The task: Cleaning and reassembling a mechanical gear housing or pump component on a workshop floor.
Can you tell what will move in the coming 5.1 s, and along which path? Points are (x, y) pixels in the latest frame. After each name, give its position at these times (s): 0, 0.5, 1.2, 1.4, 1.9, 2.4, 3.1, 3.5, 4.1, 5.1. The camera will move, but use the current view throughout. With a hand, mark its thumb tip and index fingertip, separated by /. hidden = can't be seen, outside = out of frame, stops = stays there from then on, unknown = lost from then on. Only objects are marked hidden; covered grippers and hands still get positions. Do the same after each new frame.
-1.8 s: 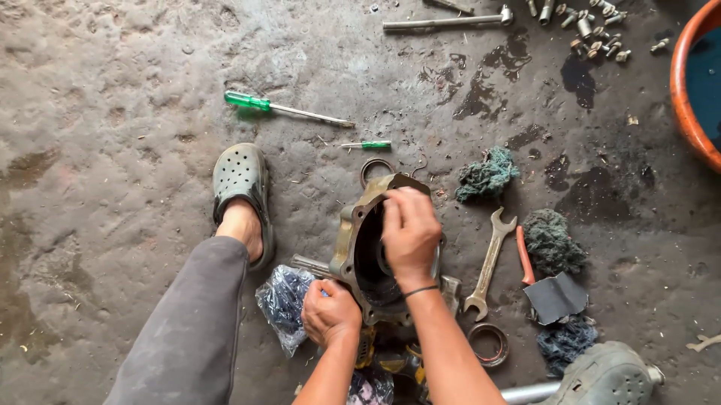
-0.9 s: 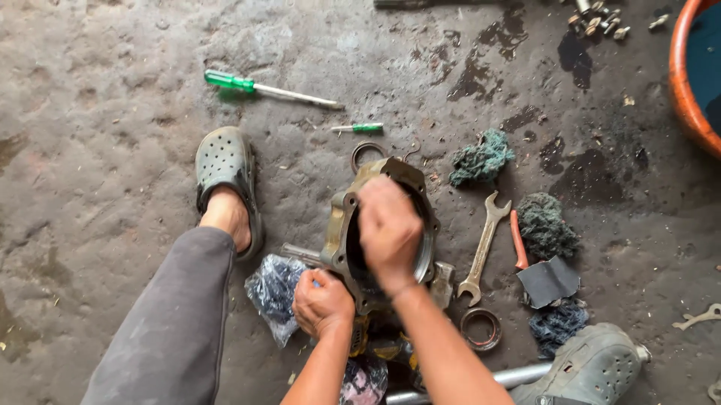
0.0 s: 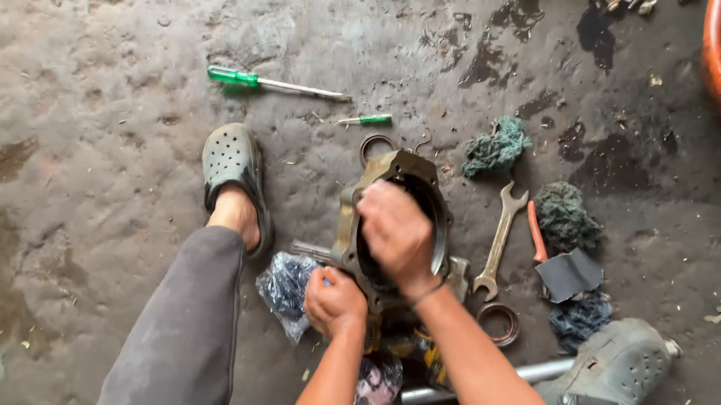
right hand: (378, 197)/(372, 191) (377, 198)/(375, 189) (378, 201)/(370, 193) (376, 199)/(371, 191) (372, 197)/(368, 194) (366, 212)/(362, 204) (363, 227)/(358, 218) (363, 223)/(360, 212) (360, 220)/(355, 211) (349, 256)/(346, 246)

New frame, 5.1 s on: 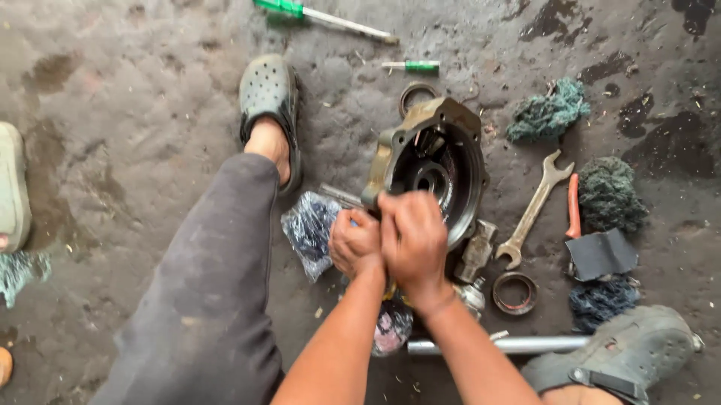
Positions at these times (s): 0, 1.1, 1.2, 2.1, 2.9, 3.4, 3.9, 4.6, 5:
small dark sandpaper piece: hidden (397, 202) (389, 192) (404, 215) (400, 216) (413, 229) (414, 233) hidden hidden
right hand: (388, 203)/(386, 192) (390, 221)/(385, 208) (388, 218)/(382, 205) (400, 234)/(398, 221) (400, 238)/(397, 228) (405, 245)/(401, 233) (405, 246)/(401, 235) (405, 243)/(400, 232) (404, 238)/(398, 227)

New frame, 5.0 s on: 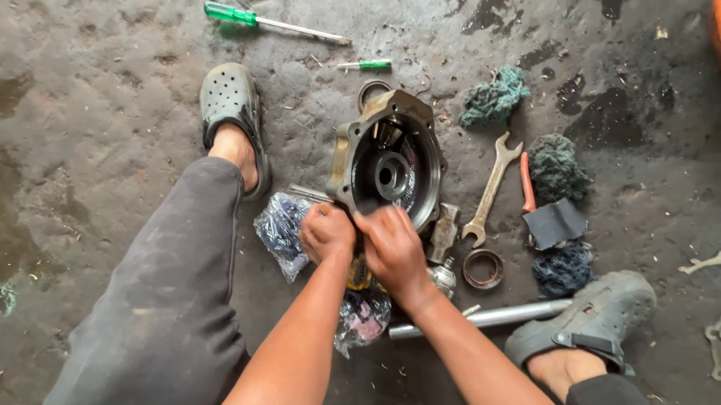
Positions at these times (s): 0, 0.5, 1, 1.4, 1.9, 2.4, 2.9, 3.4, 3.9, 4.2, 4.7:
small dark sandpaper piece: hidden (372, 211) (363, 176) (361, 180) (383, 221) (383, 225) (353, 176) (333, 143) (332, 146) (334, 144) (326, 140)
dark blue rag: hidden hidden hidden hidden hidden (358, 279) (376, 208) (355, 184) (457, 89) (354, 144) (449, 240)
metal gear housing: (388, 166) (388, 160) (392, 166) (390, 167) (391, 164) (406, 167) (406, 167) (399, 166) stops
left hand: (323, 203)/(332, 210) (323, 202)/(331, 208) (325, 202)/(331, 212) (326, 201)/(332, 207) (330, 206)/(326, 211) (371, 219)/(375, 231) (333, 152)/(339, 151) (330, 141)/(338, 140) (331, 146)/(335, 146) (332, 150)/(334, 151) (332, 141)/(332, 147)
right hand: (368, 225)/(360, 214) (363, 222)/(357, 212) (358, 198)/(354, 188) (358, 200)/(354, 189) (396, 223)/(390, 214) (403, 220)/(398, 205) (384, 219)/(382, 200) (360, 181)/(361, 172) (444, 89)/(460, 84) (366, 151)/(369, 146) (452, 243)/(454, 234)

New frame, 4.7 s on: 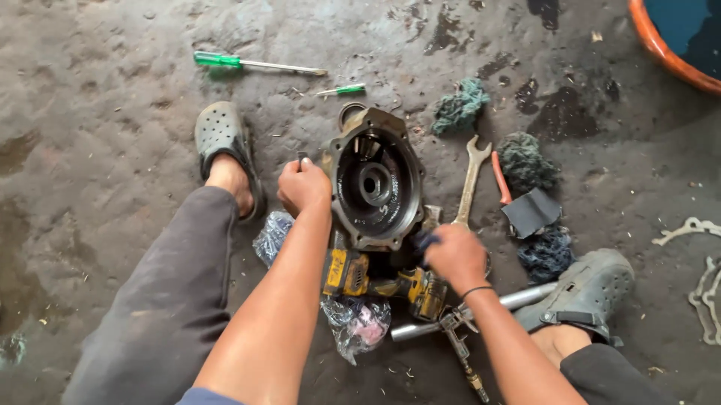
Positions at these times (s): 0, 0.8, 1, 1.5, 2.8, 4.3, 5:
dark blue rag: (426, 241) (378, 238) (437, 198) (436, 187) (371, 247) (391, 139) (386, 142)
right hand: (429, 243)/(430, 235) (383, 230)/(391, 227) (432, 199)/(443, 195) (415, 208)/(423, 203) (390, 245)/(391, 236) (395, 137)/(390, 132) (384, 147)/(378, 142)

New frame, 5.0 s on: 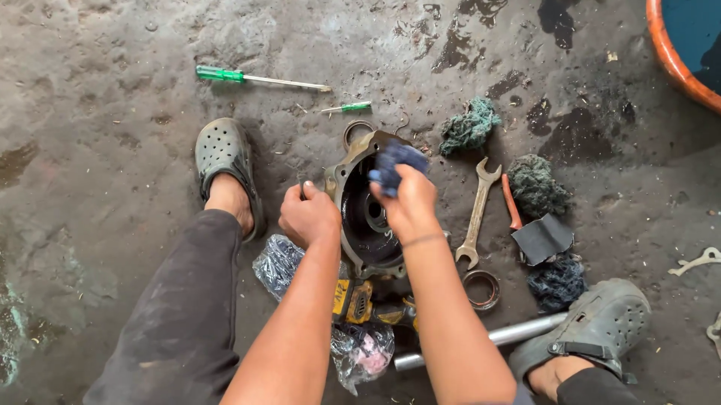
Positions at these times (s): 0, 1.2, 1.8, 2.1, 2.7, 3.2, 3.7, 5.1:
dark blue rag: (397, 165) (354, 181) (413, 216) (371, 249) (401, 262) (408, 205) (417, 192) (364, 252)
metal gear housing: (372, 207) (387, 199) (379, 202) stops
right hand: (395, 170)/(388, 165) (363, 192)/(365, 175) (432, 229)/(423, 219) (383, 264)/(373, 249) (418, 258)/(408, 244) (409, 234)/(403, 224) (437, 216)/(431, 193) (382, 257)/(369, 247)

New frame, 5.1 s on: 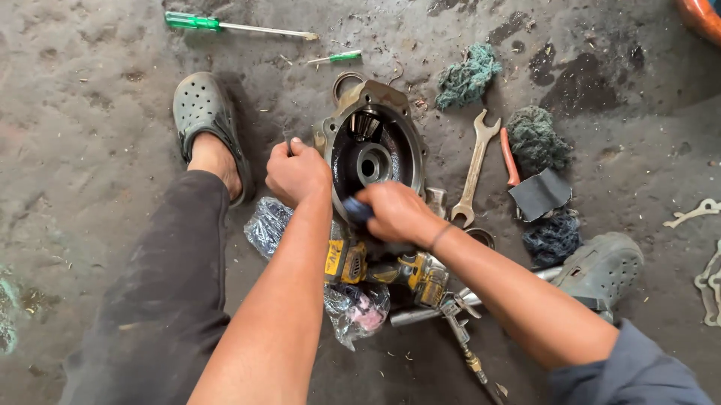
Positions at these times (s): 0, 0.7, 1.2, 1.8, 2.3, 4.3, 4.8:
dark blue rag: (357, 210) (342, 145) (308, 107) (314, 114) (330, 124) (382, 206) (385, 198)
metal gear housing: (371, 156) (379, 161) (368, 168) (368, 165) (364, 171) (382, 167) (382, 167)
right hand: (376, 215)/(362, 205) (341, 158)/(346, 135) (311, 110)/(320, 84) (313, 146)/(316, 103) (333, 142)/(345, 106) (372, 193)/(380, 196) (384, 185)/(390, 175)

